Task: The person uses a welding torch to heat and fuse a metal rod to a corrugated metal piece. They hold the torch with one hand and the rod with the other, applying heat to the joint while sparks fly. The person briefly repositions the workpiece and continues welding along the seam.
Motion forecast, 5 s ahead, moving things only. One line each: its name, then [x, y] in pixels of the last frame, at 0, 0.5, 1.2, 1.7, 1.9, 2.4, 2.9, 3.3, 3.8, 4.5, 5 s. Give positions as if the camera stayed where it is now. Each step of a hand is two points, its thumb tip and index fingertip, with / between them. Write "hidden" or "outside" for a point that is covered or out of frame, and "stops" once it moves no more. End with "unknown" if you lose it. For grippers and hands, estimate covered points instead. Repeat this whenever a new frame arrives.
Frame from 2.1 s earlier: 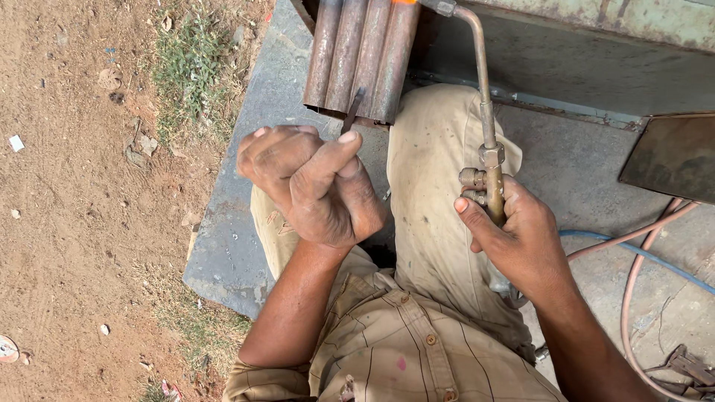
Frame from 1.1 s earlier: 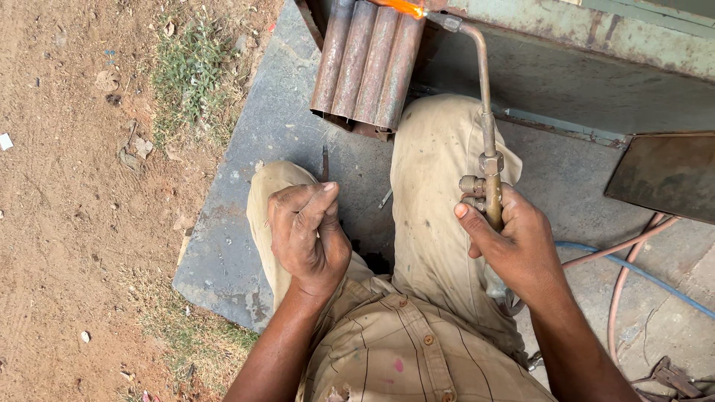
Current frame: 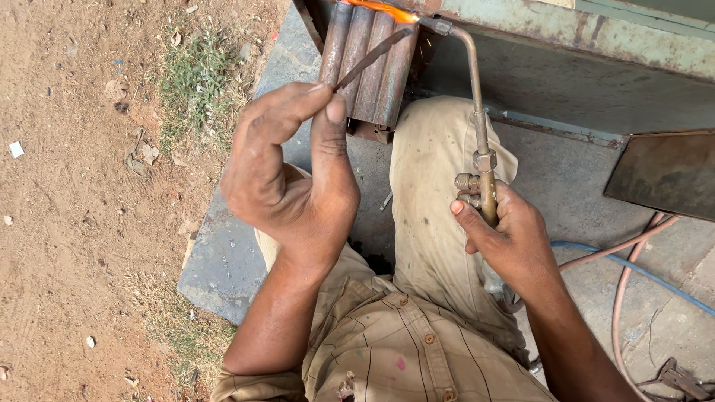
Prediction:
thin metal filler rod: [372, 57] [394, 49] [383, 50] [381, 55] [380, 58] [378, 63] [377, 64] [376, 63] [373, 64] [367, 66] hidden
left hand: [334, 102]/[321, 100] [362, 86]/[367, 78] [349, 81]/[355, 73] [346, 89]/[359, 77] [348, 92]/[360, 81] [347, 94]/[362, 83] [354, 88]/[362, 83] [353, 86]/[360, 78] [355, 80]/[360, 75] [350, 83]/[357, 72] [350, 73]/[343, 84]

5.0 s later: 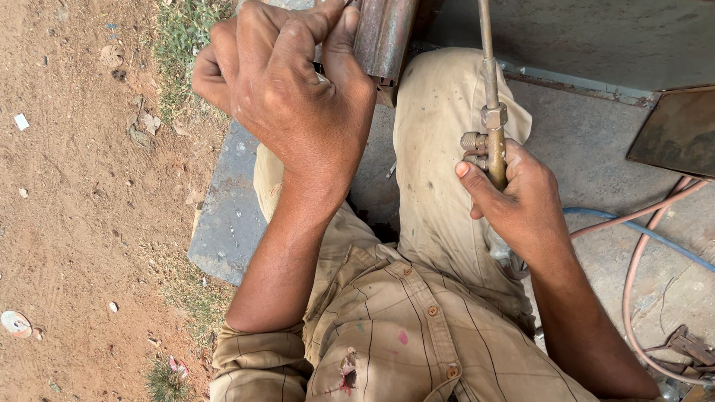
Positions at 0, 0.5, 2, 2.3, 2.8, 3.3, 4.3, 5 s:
left hand: [340, 15]/[332, 27] [341, 10]/[338, 12] [345, 15]/[336, 15] [339, 22]/[333, 24] [340, 24]/[337, 26] [338, 22]/[331, 32] [332, 16]/[318, 46] [337, 14]/[324, 32]

